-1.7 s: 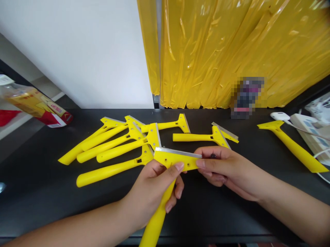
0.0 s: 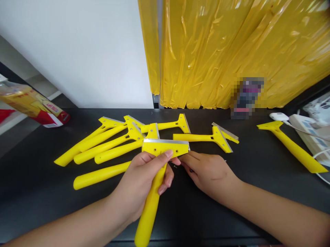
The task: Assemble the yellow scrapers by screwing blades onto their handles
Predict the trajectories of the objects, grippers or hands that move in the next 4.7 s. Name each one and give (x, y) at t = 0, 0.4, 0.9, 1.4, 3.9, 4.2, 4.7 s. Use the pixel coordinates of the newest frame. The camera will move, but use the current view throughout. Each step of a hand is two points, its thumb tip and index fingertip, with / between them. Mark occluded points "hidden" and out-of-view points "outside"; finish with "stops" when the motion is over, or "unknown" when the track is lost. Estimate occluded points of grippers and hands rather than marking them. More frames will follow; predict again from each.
yellow scraper with blade: (156, 182) (157, 182) (157, 183) (165, 189) (166, 193) (168, 195) (167, 196)
red-handled screwdriver: hidden hidden (207, 190) (224, 187) hidden (225, 186) (219, 184)
small silver screw: hidden hidden (181, 172) (191, 168) hidden (190, 172) (190, 171)
left hand: (174, 150)/(180, 164) (173, 148)/(179, 163) (175, 150)/(180, 167) (193, 168)/(186, 194) (184, 169)/(183, 186) (189, 172)/(187, 190) (188, 171)/(185, 190)
right hand: (187, 164)/(181, 164) (182, 164)/(179, 161) (190, 177)/(183, 178) (195, 178)/(194, 180) unknown

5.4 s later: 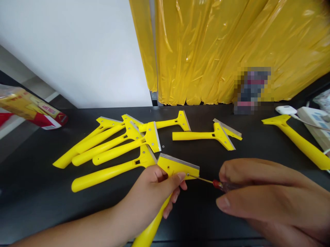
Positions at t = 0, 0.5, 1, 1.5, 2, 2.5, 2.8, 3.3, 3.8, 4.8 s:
yellow scraper with blade: (165, 198) (164, 198) (164, 198) (164, 199) (163, 199) (164, 199) (164, 199) (164, 197) (167, 196) (185, 238)
red-handled screwdriver: (221, 185) (223, 187) (222, 183) (225, 188) (216, 187) (215, 188) (214, 189) (220, 182) (248, 161) hidden
small silver screw: (188, 175) (188, 174) (187, 175) (188, 175) (189, 175) (188, 174) (188, 174) (188, 173) (188, 167) (227, 240)
left hand: (186, 172)/(184, 191) (185, 170)/(184, 189) (185, 171)/(184, 190) (186, 172)/(184, 189) (185, 171)/(184, 188) (185, 170)/(185, 189) (185, 169)/(184, 188) (184, 168)/(182, 186) (177, 163)/(188, 180) (211, 211)/(216, 227)
right hand: (245, 205)/(218, 207) (230, 218)/(228, 206) (238, 205)/(235, 201) (239, 213)/(236, 198) (240, 206)/(225, 196) unknown

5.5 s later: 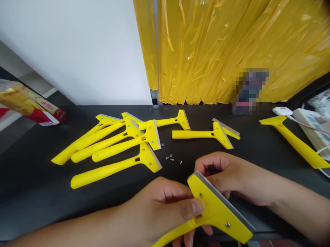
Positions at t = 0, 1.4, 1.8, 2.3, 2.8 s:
yellow scraper with blade: (187, 226) (160, 179) (163, 184) (169, 189) (171, 204)
red-handled screwdriver: hidden hidden hidden (233, 190) (222, 183)
small silver screw: (228, 225) (190, 151) (194, 156) hidden hidden
small silver screw: (181, 163) hidden hidden (198, 173) (193, 175)
left hand: (209, 201)/(214, 228) (170, 145)/(171, 150) (176, 151)/(173, 157) (186, 163)/(190, 169) (195, 176)/(200, 188)
right hand: (195, 188)/(201, 187) (192, 167)/(189, 166) (191, 168)/(184, 167) (207, 184)/(198, 181) (199, 181)/(197, 182)

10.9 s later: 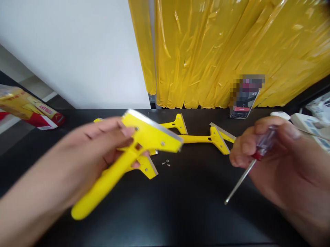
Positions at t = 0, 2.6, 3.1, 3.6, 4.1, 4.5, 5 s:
yellow scraper with blade: (121, 165) (100, 147) stops
red-handled screwdriver: (256, 158) hidden hidden (232, 131) (232, 131) (234, 128) (238, 124)
yellow scraper handle: hidden hidden (189, 189) (164, 194) (173, 207) (176, 214) (172, 220)
metal scraper blade: (224, 131) (224, 131) (224, 131) (219, 129) (218, 129) (222, 123) (223, 115)
yellow blade clamp plate: (226, 137) (226, 137) (226, 137) (224, 136) (221, 134) (225, 126) (223, 121)
left hand: (136, 132)/(146, 133) (186, 224)/(198, 186) (177, 188)/(182, 156) (169, 170)/(177, 178) (182, 196)/(188, 199) (184, 207)/(191, 209) (188, 204)/(189, 208)

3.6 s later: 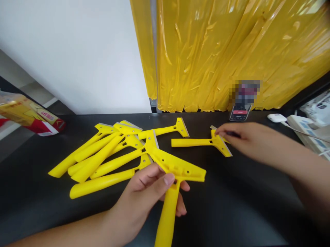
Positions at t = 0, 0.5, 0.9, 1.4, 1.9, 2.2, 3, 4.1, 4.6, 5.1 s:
red-handled screwdriver: (232, 134) (232, 133) (233, 131) (238, 126) (207, 171) (215, 160) (210, 172) (206, 188) (210, 161) (210, 165)
yellow scraper handle: (171, 199) (180, 211) (184, 219) (180, 225) (171, 226) (169, 215) (169, 214) (167, 226) (165, 230) (163, 229)
metal scraper blade: (220, 132) (218, 132) (222, 126) (222, 118) (201, 169) (201, 160) (186, 174) (192, 195) (193, 203) (194, 202)
yellow blade clamp plate: (225, 139) (222, 137) (225, 129) (223, 124) (197, 164) (198, 167) (198, 167) (198, 167) (198, 164) (203, 171)
left hand: (175, 174)/(183, 182) (189, 200)/(194, 203) (192, 211)/(197, 213) (195, 208)/(195, 213) (194, 203)/(190, 212) (188, 191)/(190, 189) (187, 184)/(188, 181) (193, 190)/(188, 198) (192, 193)/(188, 207) (191, 191)/(187, 203)
right hand: (220, 140)/(216, 140) (223, 140)/(225, 136) (226, 133)/(228, 130) (230, 130)/(231, 129) (211, 168)/(211, 172) (201, 164)/(205, 173) (194, 175)/(191, 179) (189, 197)/(205, 205) (201, 165)/(197, 157) (206, 175)/(209, 169)

